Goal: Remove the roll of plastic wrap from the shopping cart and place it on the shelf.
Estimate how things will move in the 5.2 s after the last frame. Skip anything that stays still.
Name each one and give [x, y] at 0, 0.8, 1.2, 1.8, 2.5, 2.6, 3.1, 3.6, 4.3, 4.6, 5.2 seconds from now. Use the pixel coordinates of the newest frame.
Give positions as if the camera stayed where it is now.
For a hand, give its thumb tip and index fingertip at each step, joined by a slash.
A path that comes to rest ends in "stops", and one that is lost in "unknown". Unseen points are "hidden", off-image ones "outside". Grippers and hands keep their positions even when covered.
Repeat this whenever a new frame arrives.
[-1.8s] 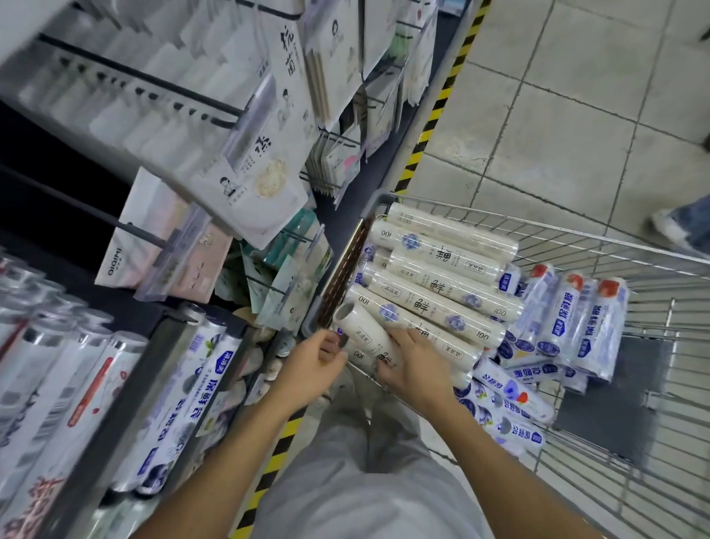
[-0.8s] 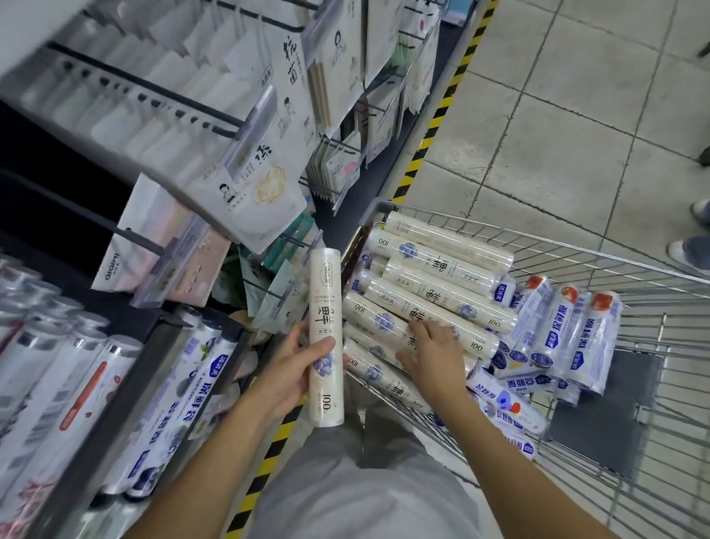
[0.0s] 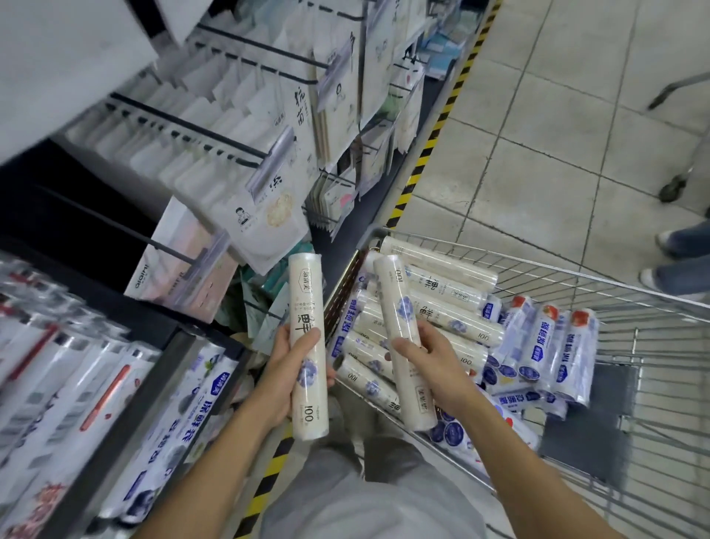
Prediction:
cream plastic wrap roll: [307, 345] [283, 494] outside hidden hidden hidden hidden hidden outside outside outside
cream plastic wrap roll: [405, 339] [435, 388] outside hidden hidden hidden hidden hidden hidden hidden hidden
left hand: [323, 336]/[315, 327] [291, 538]/[291, 479] unknown
right hand: [392, 342]/[398, 325] [430, 366]/[407, 361] outside unknown

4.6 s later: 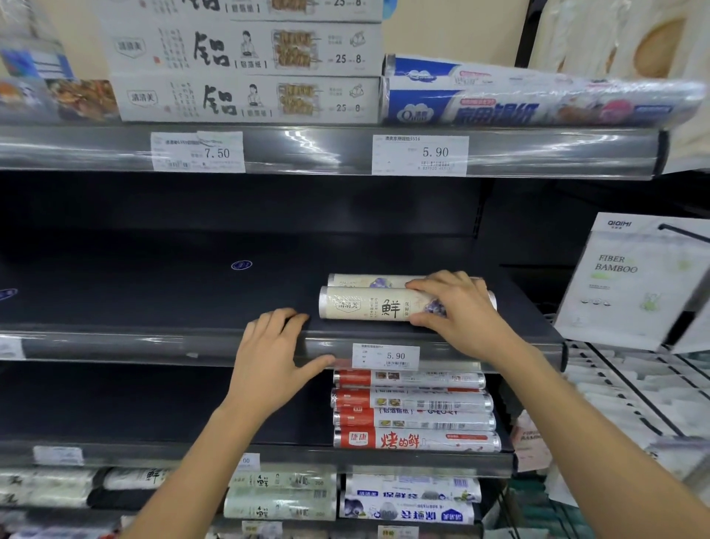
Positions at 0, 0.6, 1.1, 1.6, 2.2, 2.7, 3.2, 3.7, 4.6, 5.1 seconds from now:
cream plastic wrap roll: [404, 304] [401, 295] [393, 288] stops
left hand: [332, 355]/[302, 321] [321, 348]/[309, 321] [337, 453]/[339, 448] outside outside outside outside outside outside outside
right hand: [410, 315]/[406, 281] [425, 312]/[428, 302] [431, 466]/[436, 457] outside outside outside outside outside outside outside

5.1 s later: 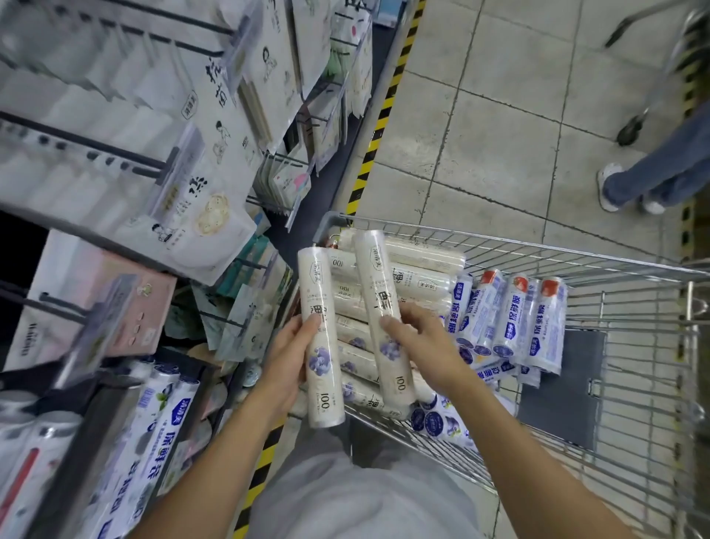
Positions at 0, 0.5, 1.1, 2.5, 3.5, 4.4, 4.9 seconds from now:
cream plastic wrap roll: [321, 337] [315, 327] [181, 501] hidden hidden hidden hidden
cream plastic wrap roll: [385, 317] [386, 304] [279, 447] hidden hidden hidden hidden
left hand: [321, 319]/[326, 318] [321, 326]/[322, 309] outside unknown
right hand: [380, 320]/[382, 310] [390, 305]/[382, 292] [270, 526]/[248, 440] unknown

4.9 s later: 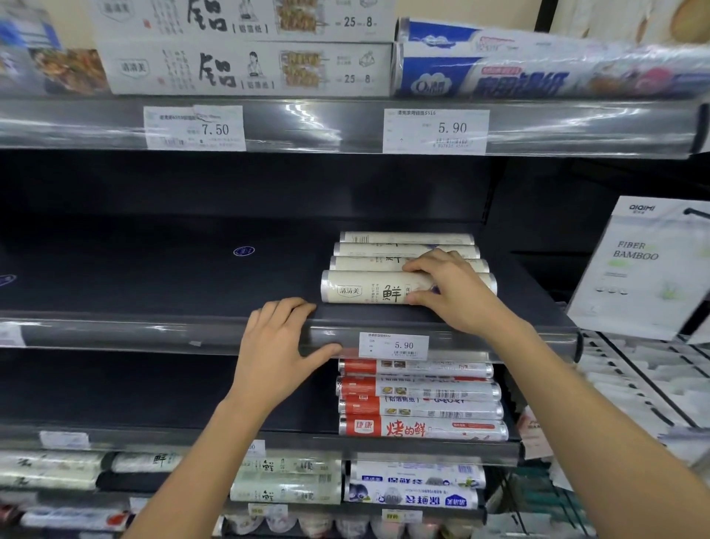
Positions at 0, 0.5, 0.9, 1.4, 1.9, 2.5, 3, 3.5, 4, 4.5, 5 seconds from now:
left hand: [338, 343]/[310, 311] [332, 339]/[314, 306] [337, 412]/[341, 401] outside outside outside outside outside outside outside outside
right hand: [405, 297]/[404, 266] [413, 296]/[411, 263] [416, 420]/[420, 414] outside outside outside outside outside outside outside outside

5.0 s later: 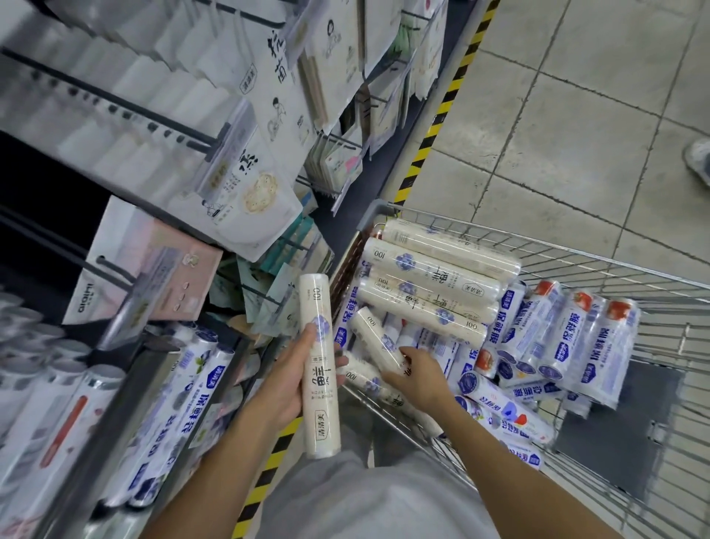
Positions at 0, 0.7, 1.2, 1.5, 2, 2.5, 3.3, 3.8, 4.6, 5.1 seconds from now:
cream plastic wrap roll: [318, 365] [329, 371] [349, 454] outside outside hidden hidden hidden hidden hidden
cream plastic wrap roll: [394, 367] [422, 371] [462, 453] outside hidden hidden hidden hidden hidden hidden
left hand: [317, 327]/[332, 336] [333, 337]/[346, 343] [343, 435]/[367, 429] outside unknown
right hand: [381, 376]/[392, 363] [415, 347]/[418, 336] [439, 392]/[412, 380] outside/[308, 496] unknown

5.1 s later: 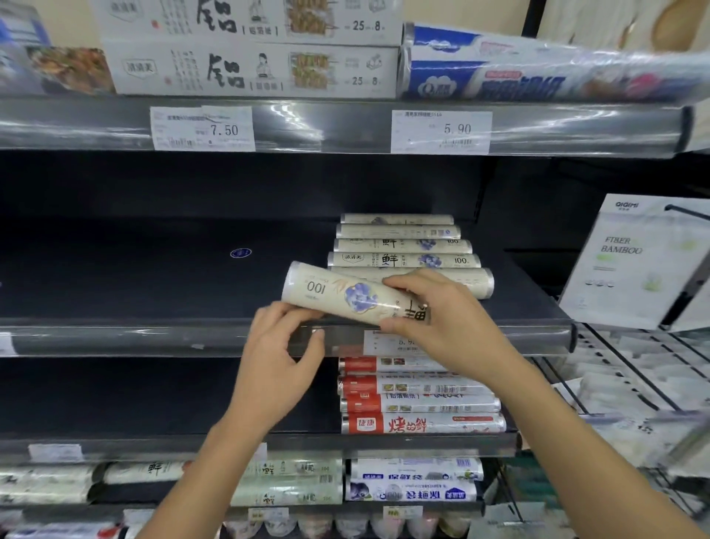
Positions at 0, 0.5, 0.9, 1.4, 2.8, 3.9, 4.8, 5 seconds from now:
cream plastic wrap roll: [377, 302] [411, 300] [409, 295] [408, 289] hidden hidden hidden hidden
left hand: [319, 330]/[325, 311] [329, 340]/[293, 309] [328, 341]/[294, 309] [316, 356]/[316, 335] outside outside outside outside
right hand: [379, 321]/[382, 276] [403, 315]/[404, 281] [406, 298]/[402, 272] [398, 322]/[405, 324] outside outside outside outside

